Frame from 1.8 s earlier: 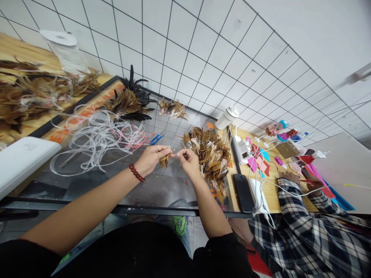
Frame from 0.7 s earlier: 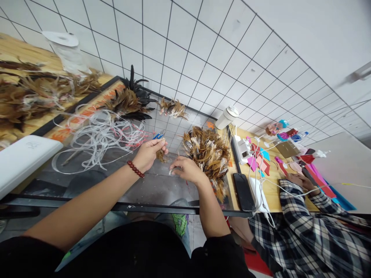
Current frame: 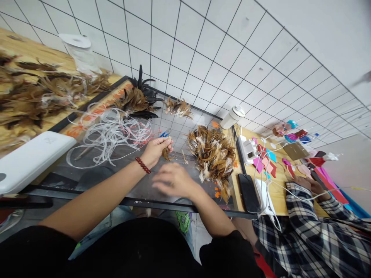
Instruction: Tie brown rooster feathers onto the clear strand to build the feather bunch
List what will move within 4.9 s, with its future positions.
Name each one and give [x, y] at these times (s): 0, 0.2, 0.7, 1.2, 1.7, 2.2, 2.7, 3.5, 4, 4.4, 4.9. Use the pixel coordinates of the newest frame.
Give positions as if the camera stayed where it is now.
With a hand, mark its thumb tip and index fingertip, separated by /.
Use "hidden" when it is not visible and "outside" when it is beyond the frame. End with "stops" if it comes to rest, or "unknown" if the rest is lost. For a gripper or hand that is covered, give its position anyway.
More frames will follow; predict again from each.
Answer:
small brown feather bunch: [166, 152] [166, 152] [173, 154] [173, 154] [176, 156] [172, 157] [173, 156] [173, 161] [172, 159] [173, 158] [167, 152]
left hand: [174, 140]/[172, 142] [174, 140]/[172, 143] [180, 149]/[178, 153] [182, 150]/[176, 156] [182, 154]/[180, 158] [181, 150]/[177, 155] [181, 150]/[182, 141] [184, 154]/[180, 161] [182, 151]/[178, 156] [181, 149]/[179, 154] [173, 139]/[172, 142]
right hand: [157, 186]/[155, 181] [183, 162]/[185, 156] [180, 159]/[178, 158] [181, 154]/[180, 152] [184, 153]/[183, 148] [184, 158]/[175, 145] [183, 151]/[179, 143] [184, 150]/[181, 150] [181, 155]/[176, 144] [183, 153]/[180, 143] [199, 146]/[198, 147]

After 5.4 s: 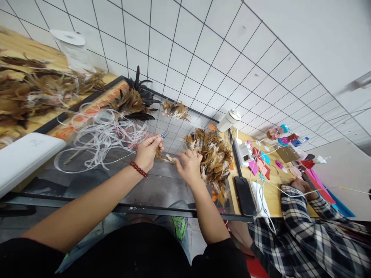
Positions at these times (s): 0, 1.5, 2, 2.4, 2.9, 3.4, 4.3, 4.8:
small brown feather bunch: [158, 151] [169, 157] [170, 159] [170, 155] [172, 156] [169, 155] [156, 145] [164, 151]
left hand: [164, 137]/[163, 140] [174, 148]/[173, 148] [178, 150]/[178, 150] [177, 149]/[176, 151] [181, 153]/[175, 160] [177, 148]/[174, 153] [163, 134]/[162, 138] [172, 142]/[171, 145]
right hand: [175, 159]/[177, 155] [175, 152]/[175, 157] [173, 154]/[173, 158] [177, 153]/[178, 151] [183, 152]/[181, 151] [184, 156]/[183, 160] [177, 155]/[178, 153] [184, 148]/[184, 151]

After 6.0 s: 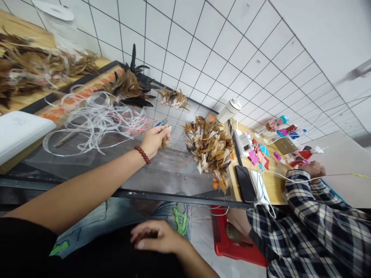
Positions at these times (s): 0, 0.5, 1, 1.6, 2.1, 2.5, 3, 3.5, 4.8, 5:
small brown feather bunch: [165, 137] [165, 138] [167, 139] [170, 144] [171, 150] [169, 147] [166, 142] stops
brown feather with white fluff: hidden hidden hidden hidden hidden hidden hidden hidden [201, 162] [193, 155]
left hand: [172, 127]/[170, 132] [171, 127]/[168, 132] [176, 130]/[172, 135] [180, 137]/[176, 145] [183, 147]/[176, 153] [181, 140]/[175, 147] [175, 130]/[172, 135] [177, 132]/[176, 134] [172, 127]/[168, 130] [174, 128]/[170, 132]
right hand: [145, 234]/[144, 227] outside/[87, 275] unknown

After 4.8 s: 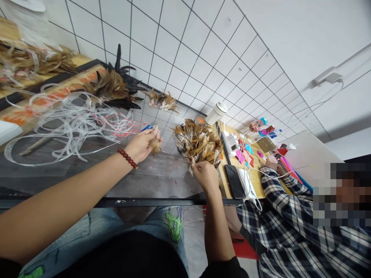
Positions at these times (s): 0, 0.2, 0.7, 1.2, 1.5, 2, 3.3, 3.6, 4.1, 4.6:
small brown feather bunch: [155, 144] [157, 144] [157, 146] [164, 149] [162, 147] [160, 146] [163, 155] [156, 144] [165, 148] [164, 149]
brown feather with white fluff: [192, 164] [185, 158] [166, 145] [168, 146] [166, 147] [166, 147] [169, 152] hidden hidden hidden
long brown feather: hidden hidden [163, 159] [166, 162] [167, 165] [167, 165] [167, 165] [163, 161] [171, 154] hidden
left hand: [162, 130]/[158, 133] [164, 131]/[161, 135] [168, 136]/[164, 138] [174, 142]/[172, 143] [172, 141]/[169, 142] [170, 137]/[166, 142] [176, 147]/[169, 155] [166, 135]/[161, 140] [174, 142]/[171, 144] [175, 142]/[171, 146]
right hand: [194, 165]/[195, 170] [186, 156]/[185, 160] [168, 145]/[169, 149] [168, 145]/[170, 152] [165, 146]/[170, 146] [174, 144]/[172, 148] [174, 143]/[172, 147] [163, 161]/[165, 158] [172, 144]/[172, 147] [171, 144]/[173, 145]

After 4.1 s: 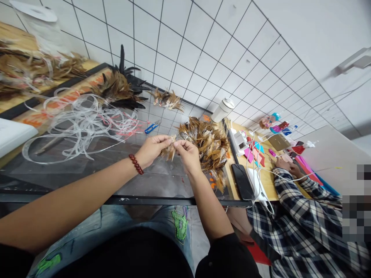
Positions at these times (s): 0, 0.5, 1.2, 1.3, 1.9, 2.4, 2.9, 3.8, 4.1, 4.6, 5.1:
left hand: [176, 141]/[174, 142] [177, 140]/[173, 144] [178, 143]/[174, 148] [175, 137]/[171, 143] [171, 134]/[168, 139] [172, 136]/[171, 140] [171, 135]/[168, 139] [176, 137]/[170, 142] [176, 138]/[171, 142] [176, 141]/[173, 147] [177, 142]/[172, 147]
right hand: [174, 142]/[175, 145] [173, 143]/[176, 143] [189, 139]/[187, 140] [193, 148]/[193, 151] [181, 148]/[181, 151] [168, 140]/[171, 146] [164, 141]/[163, 150] [172, 139]/[171, 142] [171, 139]/[172, 139] [175, 138]/[174, 141] unknown

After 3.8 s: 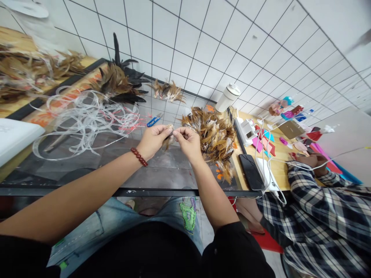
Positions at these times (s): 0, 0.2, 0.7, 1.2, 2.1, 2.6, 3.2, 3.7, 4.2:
small brown feather bunch: [168, 140] [168, 139] [169, 142] [169, 144] [168, 139] [165, 142] [174, 142] [169, 144] [157, 122]
fluffy tan feather: hidden hidden hidden hidden hidden [181, 131] hidden hidden [170, 147]
left hand: [178, 128]/[173, 133] [178, 129]/[174, 134] [178, 132]/[175, 138] [179, 133]/[175, 139] [179, 133]/[173, 139] [179, 137]/[172, 142] [184, 134]/[183, 136] [181, 139]/[174, 144] [164, 120]/[162, 124]

